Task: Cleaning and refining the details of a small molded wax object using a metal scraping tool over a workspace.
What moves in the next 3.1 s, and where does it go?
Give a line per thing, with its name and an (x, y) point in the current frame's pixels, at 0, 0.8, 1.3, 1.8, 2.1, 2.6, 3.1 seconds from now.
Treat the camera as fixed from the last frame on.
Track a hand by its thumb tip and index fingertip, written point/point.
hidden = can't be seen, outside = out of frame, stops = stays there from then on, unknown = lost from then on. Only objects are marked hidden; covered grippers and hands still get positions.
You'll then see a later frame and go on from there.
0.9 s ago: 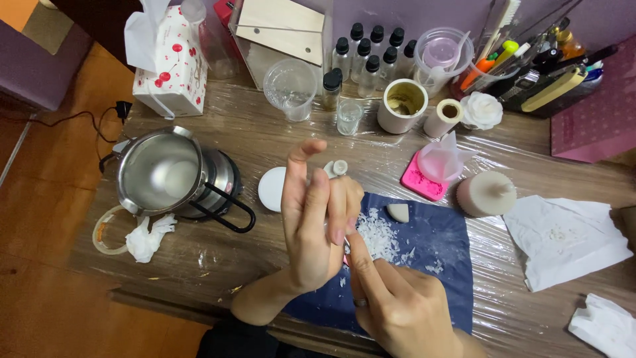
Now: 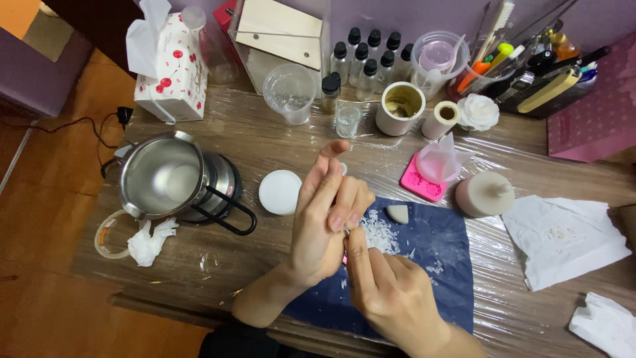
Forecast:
small white molded wax piece: hidden (304, 204) (302, 227) (299, 224) (297, 223) (322, 220) (327, 227)
metal scraping tool: (347, 234) (336, 236) (345, 254) (350, 253) (349, 258) (346, 239) (389, 248)
left hand: (333, 162)/(352, 151) (295, 162)/(300, 143) (282, 182)/(281, 167) (304, 203)/(310, 195) (272, 177)/(282, 171) (287, 170)/(296, 161) (360, 235)/(389, 209)
right hand: (359, 251)/(354, 225) (342, 254)/(339, 231) (357, 275)/(351, 253) (356, 270)/(352, 250) (357, 272)/(355, 255) (359, 259)/(354, 239) (390, 263)/(390, 246)

